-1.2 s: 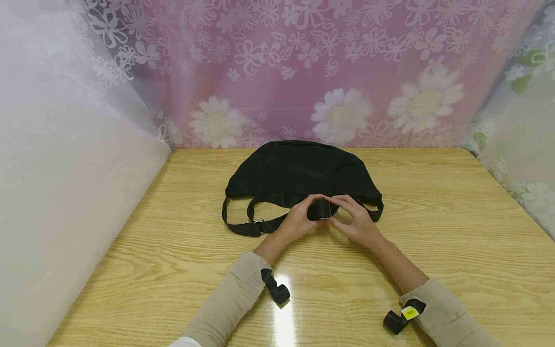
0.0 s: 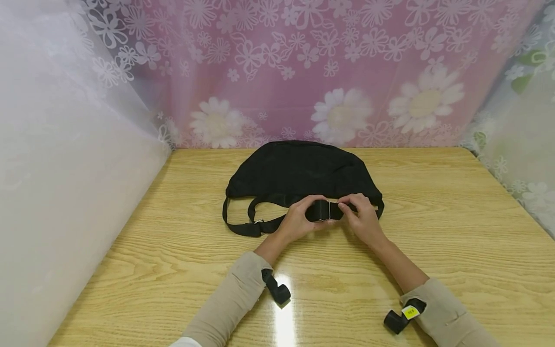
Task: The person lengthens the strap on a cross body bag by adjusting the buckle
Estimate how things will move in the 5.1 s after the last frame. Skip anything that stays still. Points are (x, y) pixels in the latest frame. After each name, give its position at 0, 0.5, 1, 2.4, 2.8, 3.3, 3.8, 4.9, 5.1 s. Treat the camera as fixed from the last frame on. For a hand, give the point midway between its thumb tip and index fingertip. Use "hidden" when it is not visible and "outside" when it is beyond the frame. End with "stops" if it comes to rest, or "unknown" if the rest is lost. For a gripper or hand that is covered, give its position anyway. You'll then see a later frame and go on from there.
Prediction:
left hand: (333, 211) (332, 210) (334, 212) (333, 210) (333, 212) (328, 211) (329, 210) (326, 203) (324, 201)
right hand: (344, 204) (347, 202) (341, 206) (345, 199) (331, 214) (332, 212) stops

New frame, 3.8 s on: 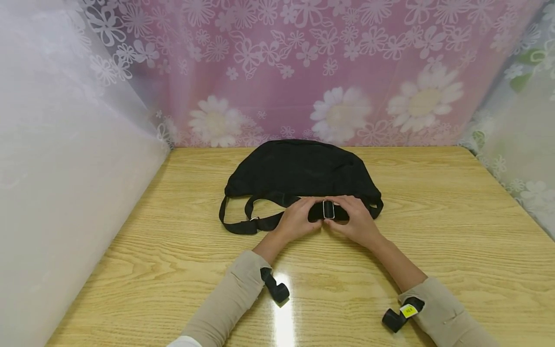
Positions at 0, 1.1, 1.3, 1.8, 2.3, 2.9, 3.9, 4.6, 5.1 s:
left hand: (328, 209) (325, 202) (323, 200) (319, 200) (319, 197) (325, 202) (330, 210) stops
right hand: (331, 210) (331, 210) (333, 208) (333, 206) (335, 206) (331, 210) (331, 213) (340, 205) (344, 202)

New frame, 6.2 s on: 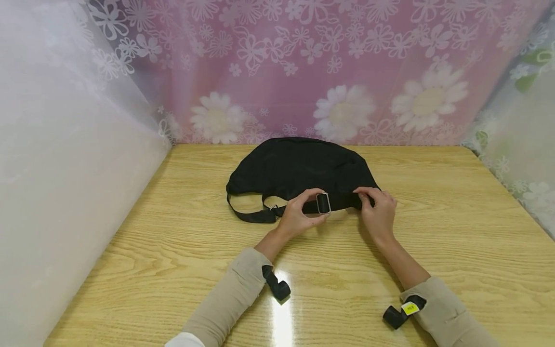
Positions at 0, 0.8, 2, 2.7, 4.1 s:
left hand: (330, 205) (333, 225) (262, 226) (243, 233) unknown
right hand: (361, 193) (365, 202) (375, 214) (381, 234) unknown

